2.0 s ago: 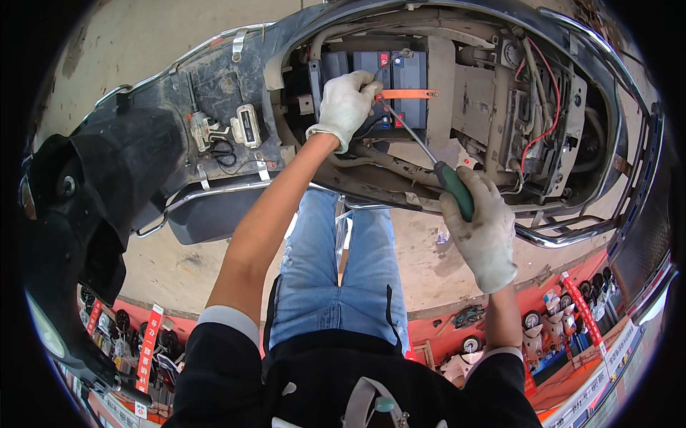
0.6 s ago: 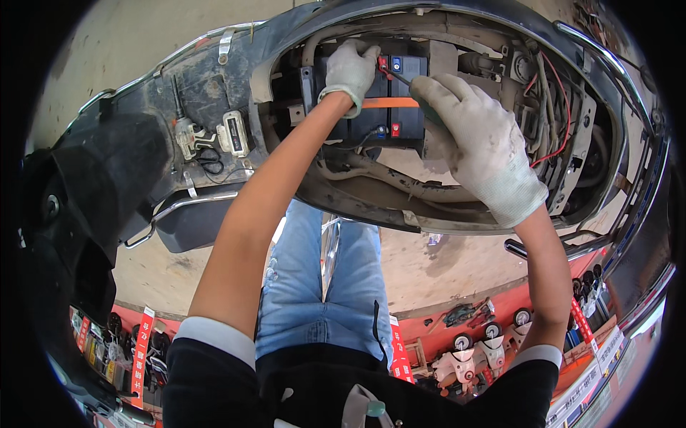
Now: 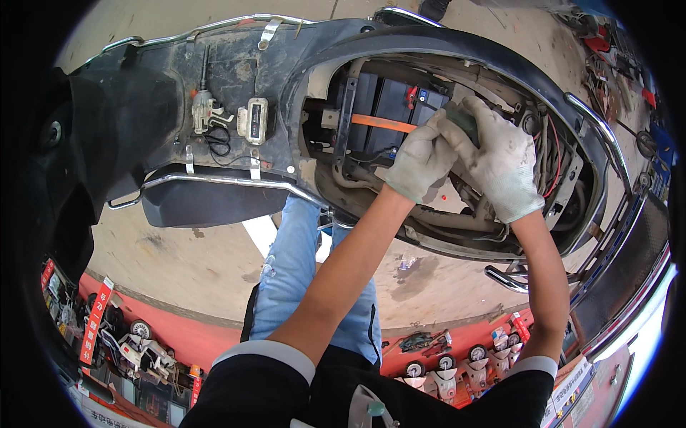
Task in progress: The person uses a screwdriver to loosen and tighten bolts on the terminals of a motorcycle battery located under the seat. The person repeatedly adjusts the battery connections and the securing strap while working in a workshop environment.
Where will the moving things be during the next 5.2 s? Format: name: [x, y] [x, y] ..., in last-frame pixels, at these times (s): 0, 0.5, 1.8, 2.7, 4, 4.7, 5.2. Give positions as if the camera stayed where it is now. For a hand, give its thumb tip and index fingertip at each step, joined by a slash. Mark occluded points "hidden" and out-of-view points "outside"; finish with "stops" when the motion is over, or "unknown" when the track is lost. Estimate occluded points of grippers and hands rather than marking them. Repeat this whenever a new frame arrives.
green-handled screwdriver: [449, 110] [443, 110] [448, 116] [434, 116] [443, 117] [439, 114] [439, 112]
left hand: [440, 115]/[462, 115] [421, 96]/[445, 101] [432, 105]/[458, 112] [418, 78]/[410, 71] [419, 85]/[414, 81] stops
right hand: [461, 132]/[466, 101] [451, 144]/[459, 115] [456, 136]/[463, 99] [442, 144]/[441, 110] [470, 142]/[477, 128] [441, 117]/[454, 137] [441, 110]/[462, 123]

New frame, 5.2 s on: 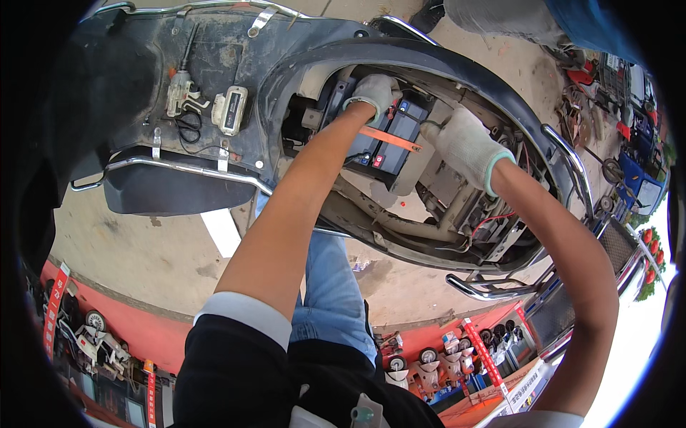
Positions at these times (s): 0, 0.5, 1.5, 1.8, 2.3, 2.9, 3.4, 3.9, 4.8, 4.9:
green-handled screwdriver: [423, 126] hidden hidden [425, 145] [434, 137] [472, 136] [470, 233] [483, 242] [481, 233] [480, 236]
small silver terminal bolt: hidden hidden hidden hidden hidden [164, 140] [396, 161] [434, 180] [453, 133] [451, 136]
left hand: [401, 93]/[395, 88] [482, 129]/[478, 119] [483, 150]/[488, 140] [181, 114]/[184, 111] [149, 120]/[142, 126] [172, 136]/[174, 130] [394, 154]/[397, 152] [419, 164]/[414, 167] [427, 101]/[429, 118] [412, 86]/[416, 99]
right hand: [426, 126]/[443, 139] [408, 128]/[422, 106] [404, 109]/[419, 106] [420, 121]/[431, 115] [446, 141]/[451, 128] [503, 155]/[508, 147] [512, 256]/[494, 237] [517, 268]/[506, 248] [507, 262]/[488, 244] [508, 265]/[489, 247]

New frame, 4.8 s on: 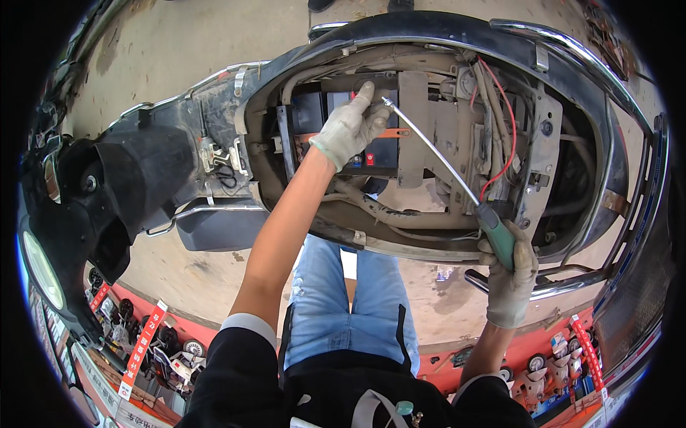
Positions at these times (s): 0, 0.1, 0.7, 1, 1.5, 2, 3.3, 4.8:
green-handled screwdriver: [480, 208] [483, 211] [468, 168] [433, 146] [421, 135] [401, 104] [358, 98] [373, 105]
small silver terminal bolt: [385, 101] [390, 105] [387, 95] [366, 108] [359, 114] hidden hidden hidden
left hand: [364, 84]/[384, 98] [369, 75]/[385, 84] [387, 110]/[390, 108] [384, 115]/[387, 110] [386, 116]/[388, 110] [388, 117]/[385, 106] [380, 111]/[378, 95] [356, 101]/[384, 92]
right hand: [525, 241]/[504, 221] [529, 245]/[508, 225] [513, 201]/[505, 186] [467, 161]/[466, 158] [452, 139]/[462, 134] [424, 82]/[443, 77] [385, 99]/[366, 83] [374, 123]/[370, 92]

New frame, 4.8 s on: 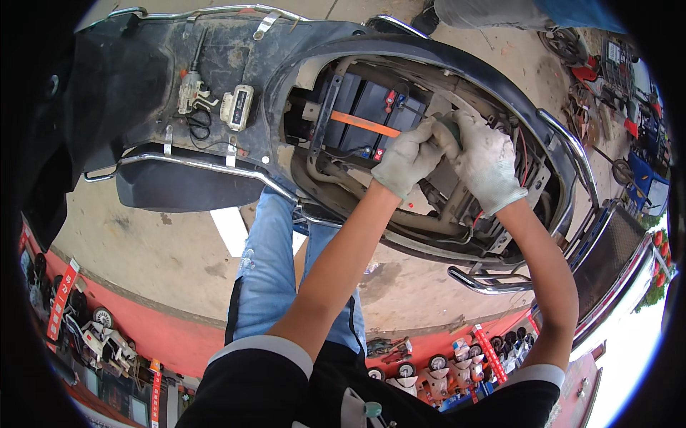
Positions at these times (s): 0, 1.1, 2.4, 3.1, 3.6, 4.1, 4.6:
left hand: [422, 109]/[447, 114] [431, 109]/[446, 118] [433, 119]/[445, 119] [429, 112]/[436, 122] [496, 137]/[491, 122] [474, 154]/[465, 142] [467, 165]/[462, 151]
right hand: [445, 140]/[451, 114] [453, 138]/[456, 117] [448, 140]/[455, 135] [435, 135]/[442, 137] [421, 132]/[435, 106] [415, 102]/[434, 91] [426, 94]/[446, 89]

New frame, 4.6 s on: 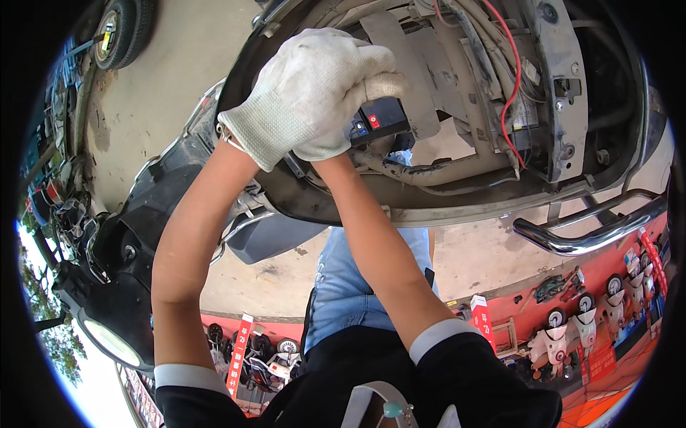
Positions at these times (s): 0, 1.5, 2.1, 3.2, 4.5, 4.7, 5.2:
green-handled screwdriver: hidden [396, 96] [398, 104] [404, 96] [409, 104] [408, 104] [413, 100]
left hand: [391, 85]/[375, 74] [349, 79]/[320, 56] [342, 70]/[320, 62] [339, 71]/[320, 55] [356, 63]/[335, 53] [355, 63]/[332, 47] [350, 63]/[329, 50]
right hand: [270, 76]/[287, 42] [407, 75]/[416, 62] [406, 80]/[414, 67] [415, 72]/[423, 61] [420, 75]/[427, 65] [420, 75]/[428, 64] [426, 69]/[433, 61]

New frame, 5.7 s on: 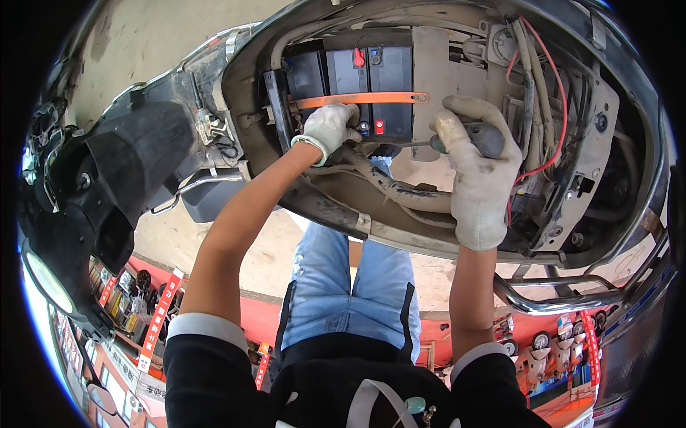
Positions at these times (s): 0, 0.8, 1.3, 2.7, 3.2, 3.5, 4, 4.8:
green-handled screwdriver: [433, 142] [436, 144] [431, 142] [427, 152] [434, 151] [296, 229] [218, 247] [211, 227]
black battery jumper cable: [349, 136] hidden hidden [345, 136] [346, 134] [291, 171] hidden hidden
left hand: [358, 136]/[351, 120] [366, 134]/[363, 127] [368, 129]/[349, 119] [337, 151]/[326, 141] [336, 139]/[328, 138] [280, 196]/[344, 174] [207, 227]/[225, 219] [201, 209]/[218, 201]
right hand: [445, 117]/[454, 108] [450, 113]/[455, 105] [446, 114]/[453, 106] [431, 120]/[438, 112] [447, 120]/[451, 107] [411, 280]/[354, 205] [332, 115]/[331, 105] [343, 113]/[344, 108]

